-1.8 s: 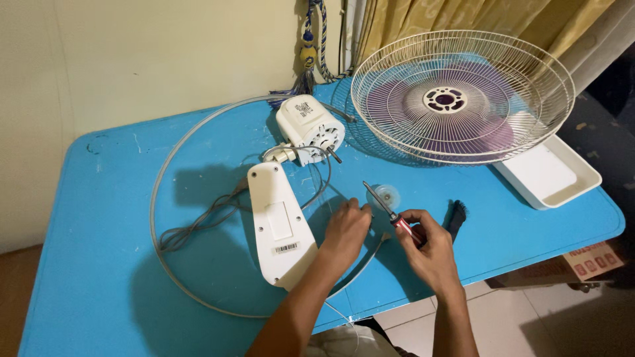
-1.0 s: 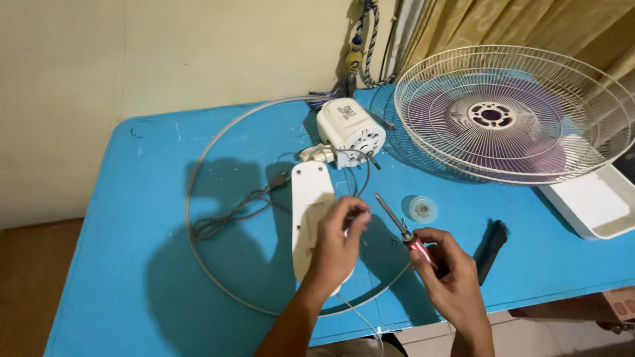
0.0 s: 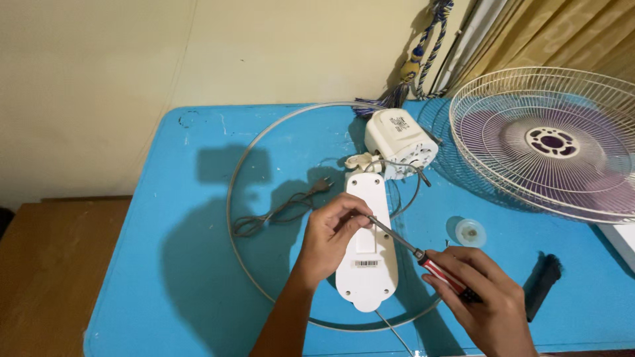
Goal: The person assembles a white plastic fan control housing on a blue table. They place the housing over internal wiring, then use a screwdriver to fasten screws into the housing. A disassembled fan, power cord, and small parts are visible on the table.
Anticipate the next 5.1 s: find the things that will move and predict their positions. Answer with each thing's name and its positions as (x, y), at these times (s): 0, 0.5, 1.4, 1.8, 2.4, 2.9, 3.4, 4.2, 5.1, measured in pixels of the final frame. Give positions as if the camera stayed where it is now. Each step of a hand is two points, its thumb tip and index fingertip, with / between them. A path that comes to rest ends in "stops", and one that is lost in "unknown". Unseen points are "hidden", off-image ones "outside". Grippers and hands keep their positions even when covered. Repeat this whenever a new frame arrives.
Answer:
red and white handled screwdriver: (426, 261) (420, 255) (390, 219) (381, 210) (377, 202) (375, 200) (373, 203) (369, 201) (365, 196)
small metal screw: (369, 216) (359, 212) (350, 185) stops
left hand: (367, 219)/(369, 213) (359, 216)/(359, 208) (349, 188)/(348, 181) (349, 186)/(348, 178) stops
right hand: (432, 280)/(433, 254) (433, 278)/(438, 259) (395, 239)/(421, 225) (384, 233)/(404, 211) (380, 220)/(398, 197) (381, 217)/(399, 202) (381, 221)/(400, 205) (375, 218)/(387, 199) (360, 212)/(377, 190)

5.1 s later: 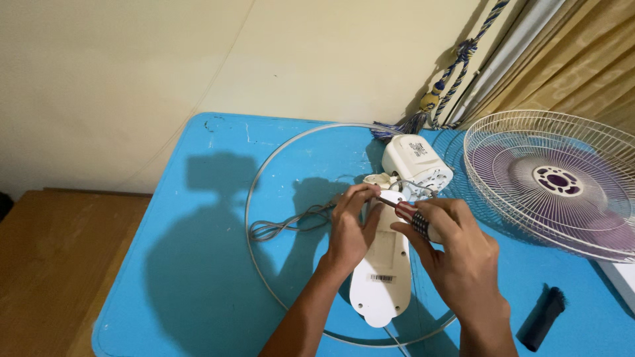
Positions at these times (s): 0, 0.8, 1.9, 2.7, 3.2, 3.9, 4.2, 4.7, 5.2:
right hand: (398, 226)/(421, 207) (397, 239)/(427, 210) (405, 226)/(429, 205) (416, 233)/(427, 209) (409, 235)/(428, 212) (428, 242)/(438, 211) (420, 230)/(442, 209) (418, 231)/(444, 212) (422, 230)/(444, 215)

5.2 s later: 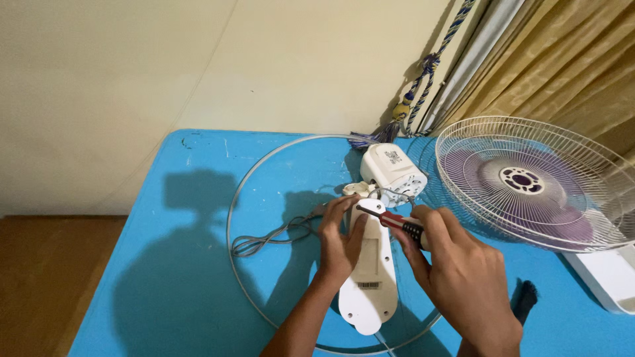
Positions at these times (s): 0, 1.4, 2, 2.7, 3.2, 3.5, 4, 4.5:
right hand: (400, 235)/(419, 219) (396, 249)/(411, 220) (399, 241)/(419, 220) (401, 244)/(417, 219) (396, 244)/(411, 224) (388, 237)/(409, 223) (390, 244)/(410, 224) (393, 244)/(402, 213)

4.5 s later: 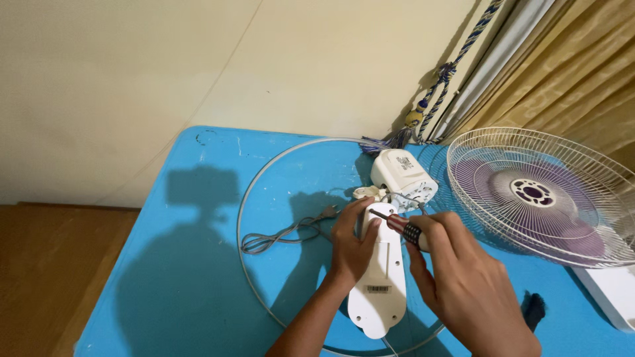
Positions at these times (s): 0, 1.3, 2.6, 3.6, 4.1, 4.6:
red and white handled screwdriver: (399, 224) (397, 227) (396, 227) (394, 226) (393, 227) (438, 224)
right hand: (406, 250)/(417, 220) (407, 254)/(420, 226) (400, 252)/(418, 224) (403, 253)/(410, 229) (391, 251)/(408, 228) (467, 249)/(486, 232)

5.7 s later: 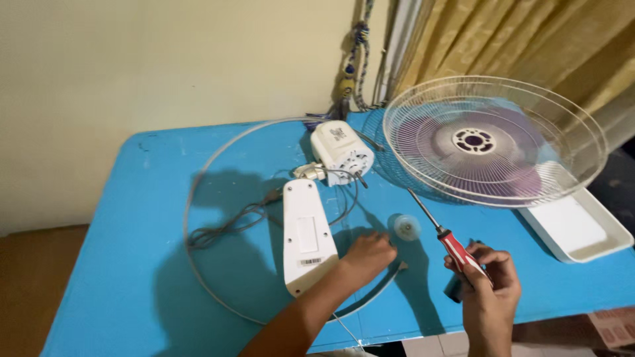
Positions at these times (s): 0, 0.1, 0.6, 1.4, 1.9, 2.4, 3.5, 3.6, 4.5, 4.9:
red and white handled screwdriver: (449, 239) (448, 240) (422, 282) (376, 288) (383, 285) (382, 286) (347, 276) (346, 275) (340, 271) (337, 267)
small metal screw: hidden hidden (353, 242) (304, 262) (320, 259) (322, 262) (324, 244) stops
left hand: (380, 258)/(383, 255) (381, 258)/(385, 255) (346, 235)/(350, 231) (302, 264)/(305, 259) (316, 262)/(317, 255) (319, 262)/(320, 257) (316, 249)/(320, 242) stops
right hand: (470, 264)/(479, 261) (468, 264)/(475, 264) (440, 300)/(447, 291) (396, 304)/(399, 293) (408, 300)/(416, 293) (409, 303)/(419, 292) (354, 299)/(364, 287) (352, 298)/(363, 285) (344, 293)/(355, 276) (340, 292)/(351, 273)

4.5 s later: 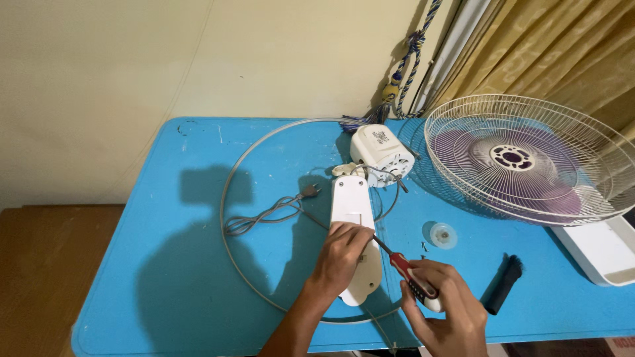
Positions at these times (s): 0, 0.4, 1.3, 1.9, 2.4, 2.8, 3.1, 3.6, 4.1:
left hand: (365, 242)/(371, 232) (365, 244)/(370, 232) (369, 241)/(369, 232) (369, 239)/(367, 231) (370, 240)/(368, 230) (369, 245)/(353, 219) (363, 244)/(324, 204) (354, 239)/(326, 207) (349, 238)/(334, 206)
right hand: (403, 284)/(418, 269) (397, 283)/(414, 266) (401, 282)/(404, 256) (409, 274)/(419, 249) (409, 275)/(420, 252) (411, 278)/(420, 255) (409, 283)/(415, 258) (399, 275)/(415, 255) (404, 277)/(416, 254)

